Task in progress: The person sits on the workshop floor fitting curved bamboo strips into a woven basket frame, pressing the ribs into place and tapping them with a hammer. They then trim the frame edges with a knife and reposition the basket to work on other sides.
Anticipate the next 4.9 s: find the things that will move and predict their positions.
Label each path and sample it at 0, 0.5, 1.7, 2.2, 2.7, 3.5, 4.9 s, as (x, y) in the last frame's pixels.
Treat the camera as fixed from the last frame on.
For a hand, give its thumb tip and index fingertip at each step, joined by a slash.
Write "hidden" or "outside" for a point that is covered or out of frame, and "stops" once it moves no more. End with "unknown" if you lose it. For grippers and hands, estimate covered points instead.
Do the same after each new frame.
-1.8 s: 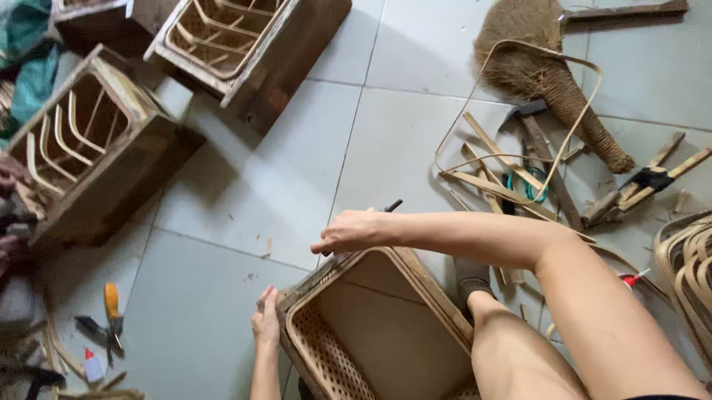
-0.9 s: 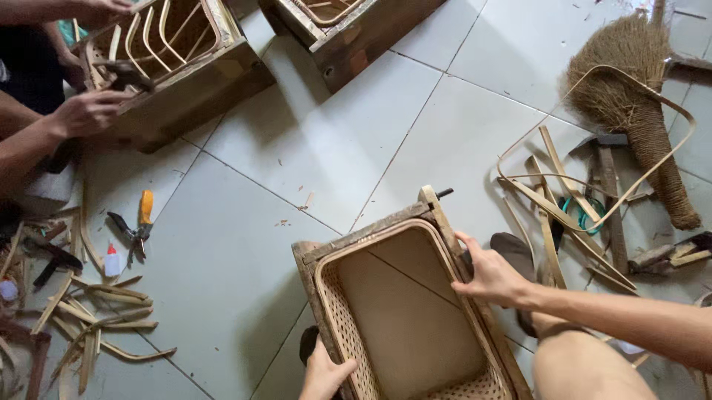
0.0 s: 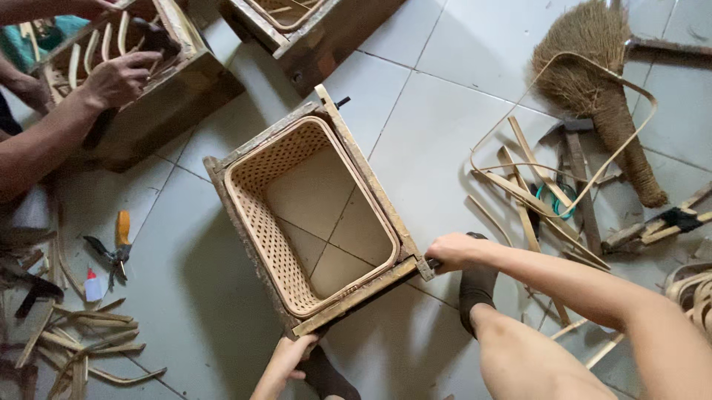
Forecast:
wooden mold frame with woven basket: (314, 213) (311, 217) (298, 222) (298, 220) (291, 220) stops
dark metal socket wrench: (436, 262) (432, 261) (447, 253) (441, 254) (440, 252) (432, 256) (487, 215)
left hand: (316, 336)/(311, 335) (313, 344)/(310, 345) (305, 342)/(307, 339) (301, 334)/(308, 328) (298, 337)/(279, 333) (298, 332)/(278, 329) (293, 336)/(283, 335)
right hand: (440, 276)/(436, 265) (442, 288)/(443, 276) (418, 259)/(417, 255) (441, 290)/(432, 277) (421, 258)/(412, 250) (420, 259)/(412, 253) (420, 256)/(413, 246)

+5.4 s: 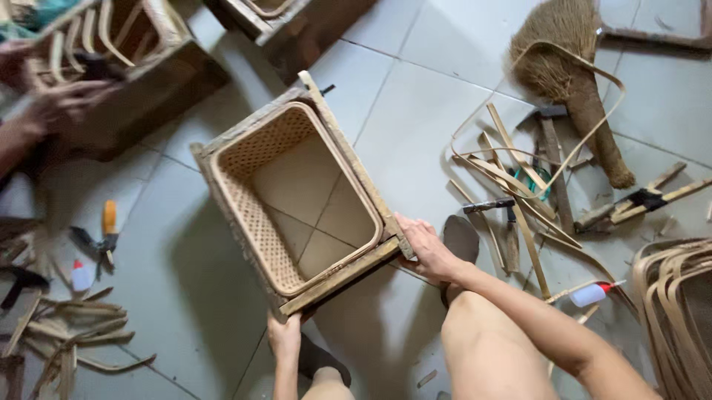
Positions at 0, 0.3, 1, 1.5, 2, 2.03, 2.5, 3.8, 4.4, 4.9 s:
wooden mold frame with woven basket: (298, 198) (302, 190) (305, 216) (315, 204) (316, 194) (315, 195) (309, 194) (318, 193) (316, 196) (313, 197)
knife with wooden handle: (512, 228) (512, 228) (512, 228) (447, 197) (369, 160) (337, 169) (248, 204) (257, 221) (292, 276) (324, 333)
left hand: (296, 307)/(276, 297) (303, 305)/(288, 288) (313, 333)/(289, 312) (300, 294)/(288, 293) (325, 293)/(295, 264) (327, 295)/(293, 264) (330, 294)/(284, 266) (330, 299)/(289, 269) (325, 302)/(288, 268) (324, 304)/(290, 268)
right hand: (401, 265)/(399, 216) (400, 249)/(395, 214) (440, 270)/(434, 237) (504, 249)/(514, 223) (393, 168)/(378, 149) (362, 174)/(349, 157) (241, 189)/(235, 183) (245, 206)/(243, 192) (296, 271)/(289, 253) (321, 328)/(319, 305)

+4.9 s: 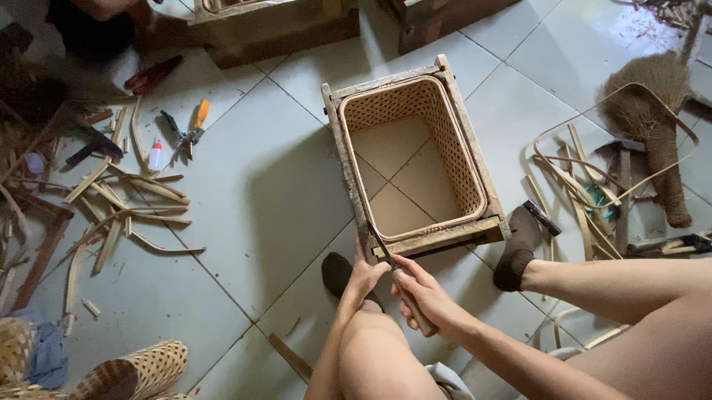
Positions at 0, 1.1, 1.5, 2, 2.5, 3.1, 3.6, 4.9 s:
knife with wooden handle: (400, 280) (383, 242) (379, 249) (376, 244) (368, 158) (354, 153) (352, 161) (354, 169)
left hand: (389, 262)/(365, 220) (369, 221)/(354, 205) (367, 223)/(352, 209) (368, 220)/(354, 204) (367, 218)/(348, 204) stops
right hand: (399, 275)/(393, 257) (381, 232)/(376, 215) (376, 235)/(370, 220) (370, 232)/(362, 212) (366, 150)/(361, 137) (345, 147)/(340, 128) (349, 152)/(338, 139) (348, 163)/(349, 147)

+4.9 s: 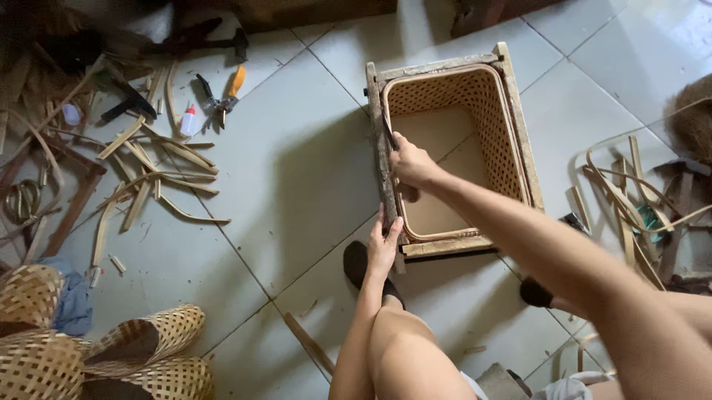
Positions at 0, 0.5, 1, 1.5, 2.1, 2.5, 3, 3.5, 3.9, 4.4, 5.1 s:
knife with wooden handle: (399, 161) (395, 167) (401, 151) (432, 144) (422, 150) (421, 157) (424, 154) (448, 207) (438, 205) (450, 204) (486, 220)
left hand: (401, 216)/(383, 201) (402, 213)/(382, 197) (401, 211)/(381, 194) (400, 209)/(380, 193) (400, 211)/(379, 195) (402, 213)/(380, 197) (400, 211)/(379, 197) (399, 209)/(380, 195) (398, 205)/(379, 191) (395, 211)/(374, 192) (411, 246)/(405, 231)
right hand: (395, 154)/(396, 136) (384, 148)/(396, 148) (386, 132)/(394, 129) (399, 127)/(406, 135) (393, 140)/(400, 149) (395, 149)/(400, 148) (393, 139)/(399, 136) (407, 184)/(411, 191) (405, 191)/(411, 203) (407, 190)/(409, 185) (446, 235)/(442, 227)

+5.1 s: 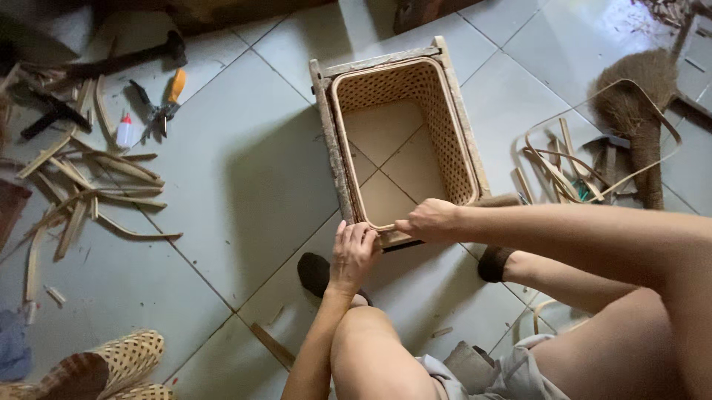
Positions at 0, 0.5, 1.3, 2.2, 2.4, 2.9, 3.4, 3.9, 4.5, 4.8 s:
wooden mold frame with woven basket: (400, 147) (404, 149) (401, 155) (395, 169) (394, 166) (396, 169) (395, 169) (398, 187) (400, 186) (403, 184)
knife with wooden handle: (451, 213) (443, 210) (513, 222) (463, 64) (447, 44) (440, 42) (452, 31) (454, 42) (420, 61) (386, 71)
left hand: (382, 246)/(375, 232) (378, 258)/(372, 242) (389, 240)/(389, 229) (425, 243)/(424, 236) (428, 242)/(427, 234) (429, 243)/(428, 235) (428, 243)/(426, 236) (435, 262)/(432, 255) stops
right hand: (415, 231)/(409, 224) (408, 231)/(406, 222) (479, 199)/(481, 203) (416, 66)/(414, 69) (408, 63)/(414, 70) (406, 67)/(414, 64) (422, 62)/(425, 62) (422, 80)/(427, 81) (395, 92)/(397, 88) (352, 95)/(359, 96)

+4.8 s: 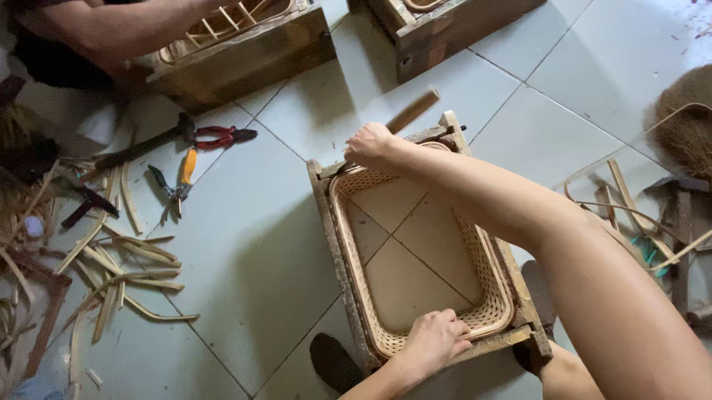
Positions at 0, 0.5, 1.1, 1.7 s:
knife with wooden handle: (389, 130) (373, 120) (576, 246) (582, 245)
left hand: (470, 348)/(465, 334) (471, 348)/(465, 333) (483, 350)/(477, 331) (491, 333)/(472, 325)
right hand: (357, 156)/(364, 155) (359, 150)/(355, 145) (544, 220)/(552, 196) (522, 319)/(514, 304)

